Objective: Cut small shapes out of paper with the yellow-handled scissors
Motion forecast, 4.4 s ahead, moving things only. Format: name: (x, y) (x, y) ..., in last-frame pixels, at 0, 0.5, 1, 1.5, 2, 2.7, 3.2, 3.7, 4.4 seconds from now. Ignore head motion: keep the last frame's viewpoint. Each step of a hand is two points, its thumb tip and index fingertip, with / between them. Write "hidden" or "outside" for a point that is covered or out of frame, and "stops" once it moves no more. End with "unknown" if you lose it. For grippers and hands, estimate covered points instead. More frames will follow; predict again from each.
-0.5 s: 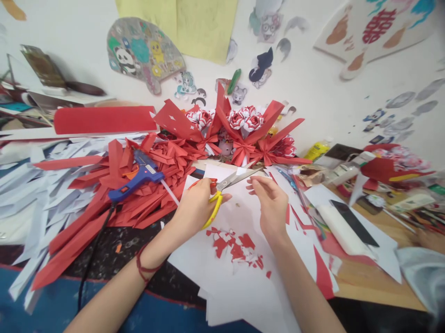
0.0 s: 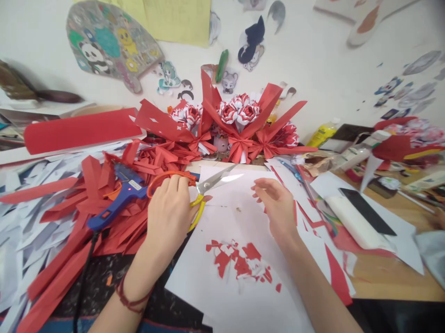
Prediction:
yellow-handled scissors: (199, 189) (200, 189) (201, 189) (201, 191) (201, 191) (210, 194) (202, 184) (208, 171) (206, 171)
small white paper piece: (254, 183) hidden hidden hidden hidden hidden (297, 170) (231, 181) (225, 184)
left hand: (205, 194)/(189, 190) (201, 195)/(189, 190) (205, 196)/(191, 191) (205, 196)/(191, 192) (205, 196)/(190, 192) (196, 193)/(214, 183) (187, 180)/(195, 174) (231, 190)/(222, 179) (223, 189)/(212, 181)
right hand: (257, 189)/(254, 184) (234, 216)/(231, 213) (234, 214)/(230, 216) (232, 216)/(230, 214) (237, 209)/(234, 212) (278, 201)/(273, 205) (302, 175)/(293, 174) (237, 184)/(233, 187) (230, 188)/(229, 186)

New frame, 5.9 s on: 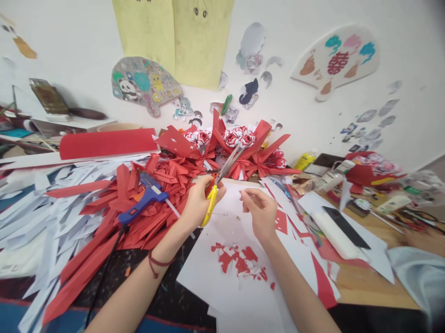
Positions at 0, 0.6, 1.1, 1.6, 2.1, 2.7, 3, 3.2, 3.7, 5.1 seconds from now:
yellow-handled scissors: (218, 181) (220, 185) (222, 190) (223, 189) (223, 191) (223, 189) (223, 189) (222, 188) (224, 190) (220, 185)
small white paper piece: (242, 191) (231, 198) (229, 196) (229, 196) (231, 198) (233, 197) (232, 197) (233, 198) (232, 199) hidden
left hand: (227, 190)/(221, 189) (232, 199)/(229, 190) (234, 202)/(228, 194) (233, 203)/(228, 195) (234, 202)/(229, 196) (234, 201)/(229, 194) (234, 200)/(228, 194) (233, 200)/(228, 193) (234, 202)/(229, 194) (227, 197)/(223, 191)
right hand: (243, 193)/(243, 193) (233, 201)/(232, 203) (232, 202)/(229, 207) (233, 202)/(232, 204) (234, 203)/(234, 204) (235, 201)/(235, 201) (234, 202)/(235, 201) (235, 202)/(236, 201) (235, 202)/(236, 202) (228, 221)/(226, 219)

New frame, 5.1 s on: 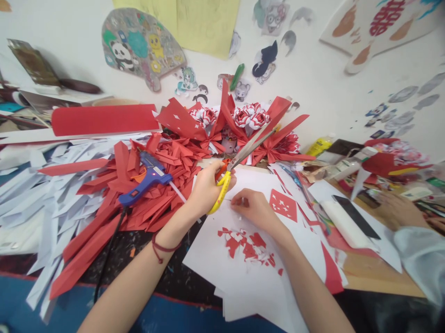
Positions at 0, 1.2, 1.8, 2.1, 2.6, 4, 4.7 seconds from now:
yellow-handled scissors: (230, 167) (237, 175) (239, 178) (238, 177) (235, 174) (242, 182) (233, 174)
left hand: (237, 181)/(233, 174) (251, 192)/(243, 183) (249, 192)/(244, 185) (245, 191)/(242, 185) (243, 189)/(239, 182) (240, 190)/(241, 183) (249, 188)/(241, 179)
right hand: (235, 206)/(233, 204) (246, 186)/(246, 188) (247, 186)/(246, 186) (247, 186)/(246, 187) (244, 190)/(243, 190) (246, 191)/(244, 192) (249, 187)/(248, 186)

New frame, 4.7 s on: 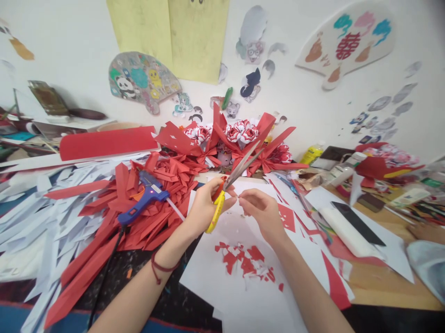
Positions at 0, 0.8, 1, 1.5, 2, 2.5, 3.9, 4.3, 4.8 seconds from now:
yellow-handled scissors: (225, 188) (223, 188) (226, 188) (226, 187) (222, 187) (222, 186) (222, 197) stops
small white paper piece: (238, 197) (241, 198) (238, 201) (237, 198) (236, 198) (245, 193) (245, 189) stops
left hand: (240, 200)/(233, 192) (239, 200)/(232, 192) (239, 201)/(234, 194) (239, 201)/(233, 191) (240, 198)/(232, 191) (232, 198)/(224, 189) (229, 209)/(218, 199) stops
right hand: (240, 200)/(240, 199) (242, 201)/(242, 202) (239, 203)/(240, 203) (239, 201)/(239, 201) (238, 201)/(237, 200) (245, 197)/(245, 197) (249, 200)/(249, 195) stops

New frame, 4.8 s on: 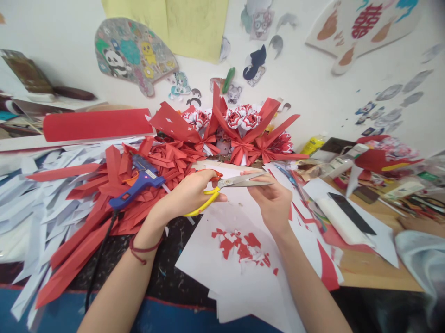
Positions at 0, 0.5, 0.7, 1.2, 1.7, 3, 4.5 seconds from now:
yellow-handled scissors: (221, 184) (223, 184) (224, 184) (228, 184) (233, 185) (217, 171) (220, 178)
small white paper piece: (245, 176) (247, 175) (248, 174) (253, 173) (255, 171) (233, 186) hidden
left hand: (227, 197)/(216, 186) (229, 196)/(217, 188) (231, 196)/(218, 188) (235, 196)/(223, 189) (239, 197)/(227, 193) (236, 181)/(230, 181) (231, 185)/(224, 189)
right hand: (250, 186)/(250, 182) (251, 185)/(250, 181) (252, 185)/(251, 180) (255, 182)/(253, 177) (257, 180)/(257, 177) (235, 192)/(234, 190) unknown

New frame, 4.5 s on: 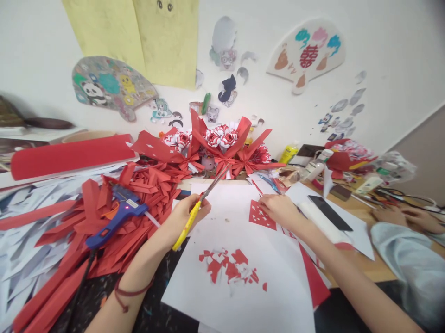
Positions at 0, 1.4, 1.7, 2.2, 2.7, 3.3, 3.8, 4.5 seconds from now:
yellow-handled scissors: (201, 200) (179, 186) (183, 186) (184, 187) (180, 186) (189, 189) (189, 189) (207, 200)
small white paper piece: hidden hidden hidden hidden hidden (213, 195) (213, 200) (224, 184)
left hand: (212, 207)/(207, 210) (188, 187)/(185, 191) (194, 192)/(188, 190) (197, 195)/(191, 190) (192, 193)/(187, 189) (202, 201)/(196, 195) (201, 196)/(195, 194) (215, 210)/(207, 204)

